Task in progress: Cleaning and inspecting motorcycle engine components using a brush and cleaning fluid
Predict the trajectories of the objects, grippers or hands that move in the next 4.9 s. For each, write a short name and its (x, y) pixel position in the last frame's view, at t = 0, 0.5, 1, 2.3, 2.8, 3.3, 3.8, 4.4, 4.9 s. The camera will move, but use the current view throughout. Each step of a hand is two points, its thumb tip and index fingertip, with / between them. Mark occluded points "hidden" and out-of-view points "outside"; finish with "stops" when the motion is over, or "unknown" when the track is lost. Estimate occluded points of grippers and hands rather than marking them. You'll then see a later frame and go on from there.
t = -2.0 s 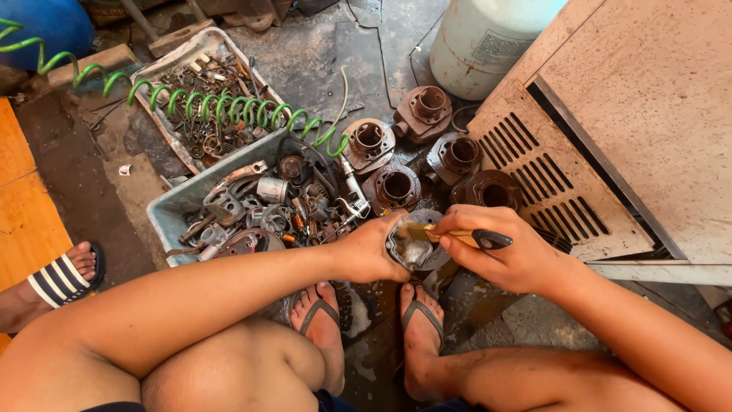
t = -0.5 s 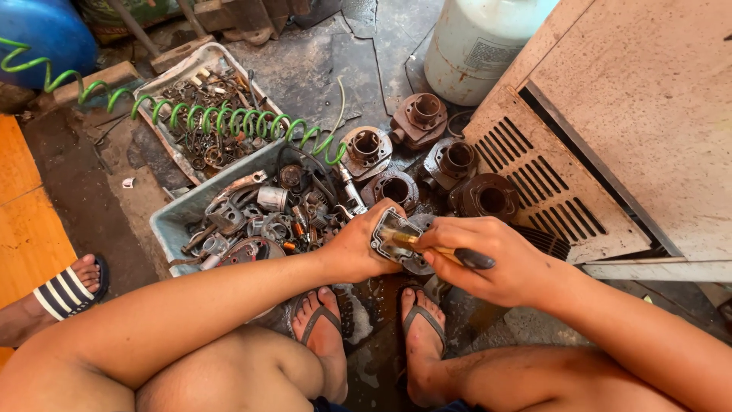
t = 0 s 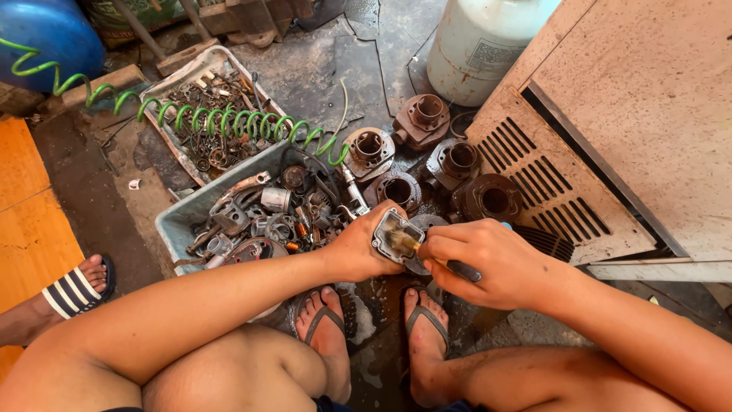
yellow brush with black handle tip: (438, 256) (440, 248) (443, 242) (446, 254) (438, 253) (440, 254) (468, 238) (441, 252) (447, 244)
right hand: (425, 262)/(435, 267) (427, 253)/(427, 254) (431, 243)/(423, 250) (429, 255)/(430, 261) (424, 255)/(424, 262) (420, 257)/(424, 263) (451, 228)/(444, 241) (427, 256)/(433, 259) (429, 243)/(423, 245)

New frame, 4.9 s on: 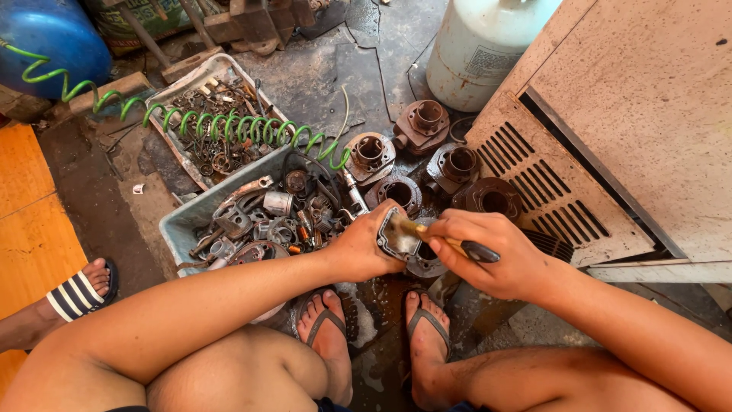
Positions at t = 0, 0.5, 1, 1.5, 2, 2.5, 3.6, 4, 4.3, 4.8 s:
yellow brush with black handle tip: (448, 240) (439, 243) (441, 250) (441, 252) (464, 237) (444, 251) (441, 244) stops
right hand: (431, 239)/(425, 241) (429, 249)/(436, 254) (429, 252)/(441, 258) (429, 252)/(426, 257) (449, 227)/(439, 239) (429, 251)/(433, 257) (424, 242)/(425, 249) stops

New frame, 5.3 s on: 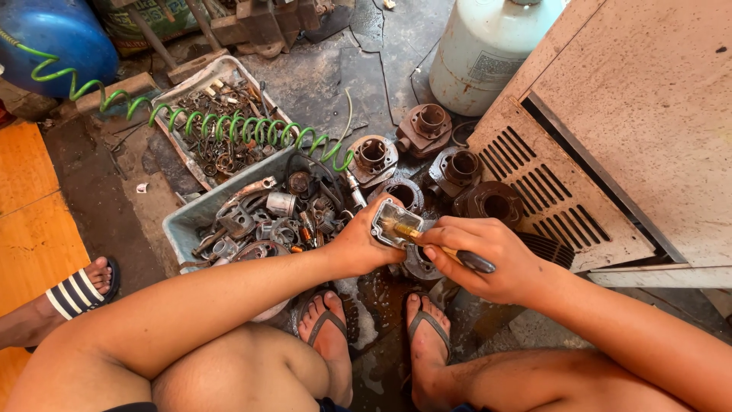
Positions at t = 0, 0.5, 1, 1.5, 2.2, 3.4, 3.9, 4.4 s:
small metal carburetor bowl: (396, 225) (398, 226) (411, 248) (409, 253) (411, 260) (397, 280) (397, 243) (394, 241)
yellow brush with black handle tip: (443, 247) (438, 245) (459, 221) (453, 235) (451, 241) (437, 258) stops
left hand: (402, 251)/(404, 213) (406, 255)/(407, 220) (413, 273)/(421, 233) (409, 275)/(418, 239) (410, 285)/(423, 249) (385, 308)/(416, 272) (399, 269)/(411, 234) (397, 264)/(405, 228)
right hand: (427, 246)/(421, 248) (421, 246)/(416, 250) (443, 211)/(445, 230) (435, 220)/(448, 247) (434, 233)/(447, 250) (427, 265)/(423, 268) (428, 258)/(427, 262) (423, 262)/(425, 265)

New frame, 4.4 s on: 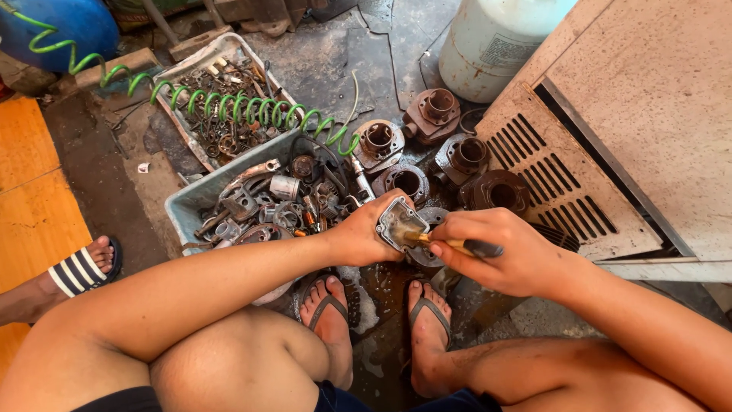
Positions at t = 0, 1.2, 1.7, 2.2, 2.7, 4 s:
yellow brush with black handle tip: (451, 243) (455, 239) (452, 240) (459, 229) (459, 235) (455, 229)
right hand: (434, 245)/(435, 249) (427, 239)/(425, 243) (438, 241)/(438, 242) (444, 223)/(434, 231) (443, 235)/(440, 243) (447, 227)/(445, 233)

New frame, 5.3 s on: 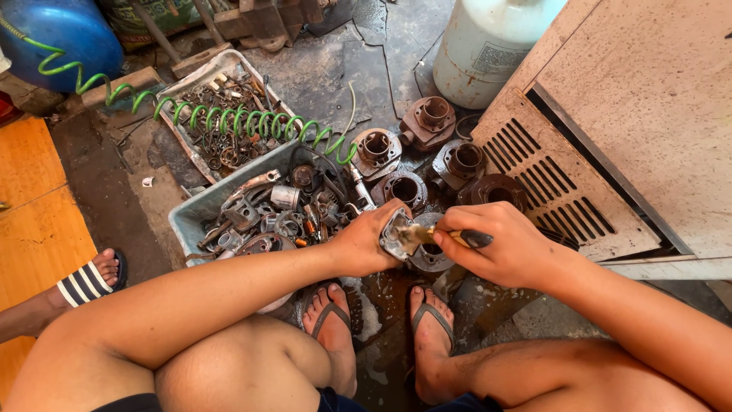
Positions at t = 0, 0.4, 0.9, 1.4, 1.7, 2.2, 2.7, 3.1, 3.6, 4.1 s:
small metal carburetor bowl: (399, 236) (401, 229) (406, 243) (405, 256) (406, 263) (406, 256) (401, 241) (396, 224) stops
left hand: (401, 252)/(415, 220) (400, 252)/(413, 215) (406, 268)/(418, 231) (402, 279)/(421, 243) (396, 292)/(424, 256) (399, 281)/(422, 249) (401, 264)/(417, 228) (401, 240)/(407, 202) (397, 240)/(405, 203) (404, 244)/(406, 207)
right hand: (437, 232)/(446, 241) (430, 240)/(439, 247) (441, 219)/(443, 233) (434, 244)/(431, 247) (437, 249)/(426, 253) (433, 248)/(423, 253) (437, 248)/(433, 252) (426, 243)/(422, 244) (430, 240)/(431, 235) (428, 226)/(422, 226)

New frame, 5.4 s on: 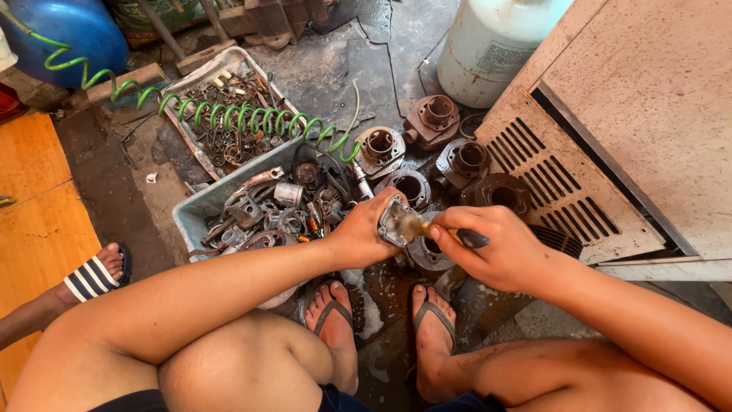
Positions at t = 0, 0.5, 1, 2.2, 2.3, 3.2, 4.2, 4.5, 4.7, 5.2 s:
small metal carburetor bowl: (399, 222) (399, 225) (401, 227) (399, 226) (402, 226) (401, 224) (409, 245) (408, 241) (410, 240) (403, 237)
yellow brush with black handle tip: (447, 232) (448, 241) (463, 227) (449, 230) (443, 240) (447, 238) (464, 234) (453, 236) (451, 232) (460, 238)
left hand: (397, 238)/(408, 208) (402, 246)/(412, 212) (403, 251)/(414, 215) (401, 247)/(411, 216) (400, 248)/(411, 217) (405, 244)/(409, 209) (412, 266)/(425, 231) (408, 260)/(424, 229) (408, 262)/(424, 230) (405, 258)/(418, 226)
right hand: (434, 228)/(436, 236) (435, 237)/(435, 247) (449, 219)/(445, 228) (437, 225)/(441, 233) (427, 236)/(436, 244) (431, 236)/(437, 238) (449, 231)/(446, 237) (444, 240)/(438, 244) stops

